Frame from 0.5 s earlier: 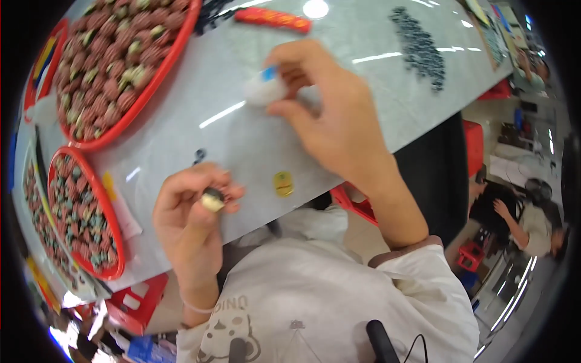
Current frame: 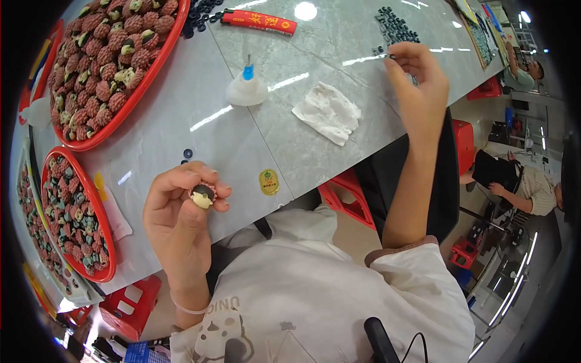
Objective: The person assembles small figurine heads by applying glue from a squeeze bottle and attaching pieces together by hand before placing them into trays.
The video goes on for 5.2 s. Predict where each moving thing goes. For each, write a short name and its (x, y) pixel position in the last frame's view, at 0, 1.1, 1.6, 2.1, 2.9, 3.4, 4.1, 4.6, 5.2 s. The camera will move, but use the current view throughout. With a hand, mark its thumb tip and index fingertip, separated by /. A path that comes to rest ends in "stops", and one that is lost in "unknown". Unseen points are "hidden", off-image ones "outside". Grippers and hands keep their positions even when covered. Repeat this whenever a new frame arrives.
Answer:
glue squeeze bottle with blue nozzle: (247, 89) (247, 89) (247, 89) (247, 89) (302, 104) (293, 136) (306, 166) (254, 85) (254, 85)
pink and cream figurine head: (202, 195) (236, 217) (223, 213) hidden hidden hidden hidden hidden hidden
small blue-gray figurine body: (392, 57) (248, 218) (237, 211) hidden hidden hidden hidden hidden hidden
pink and cream figurine head: hidden hidden hidden hidden (194, 188) (200, 196) (201, 192) (198, 200) (213, 212)
left hand: (191, 204)/(192, 176) (232, 239)/(228, 183) (241, 260)/(218, 192) (51, 164)/(44, 129) (182, 191)/(194, 165) (195, 213)/(200, 166) (193, 205)/(203, 168) (191, 210)/(193, 180) (194, 224)/(204, 182)
right hand: (393, 61)/(395, 49) (270, 222)/(264, 217) (254, 209)/(258, 206) (328, 141)/(315, 99) (324, 119)/(307, 66) (330, 143)/(313, 68) (342, 190)/(359, 79) (311, 72)/(309, 45) (354, 137)/(330, 99)

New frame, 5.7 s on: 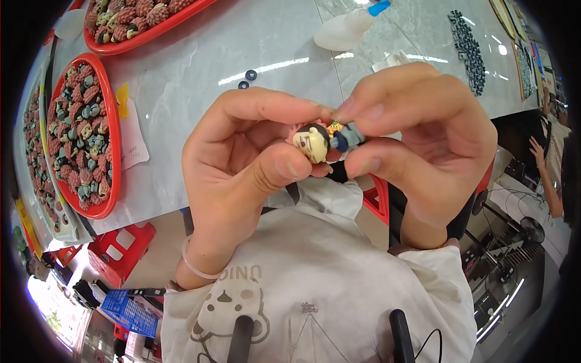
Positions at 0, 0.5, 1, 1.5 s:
pink and cream figurine head: (311, 142) (267, 130) hidden hidden
left hand: (310, 166)/(301, 105) (299, 141)/(272, 93) (79, 145)/(68, 121) (55, 147)/(46, 131)
right hand: (356, 156)/(382, 115) (293, 176)/(311, 134) (379, 107)/(377, 81) (394, 94)/(393, 78)

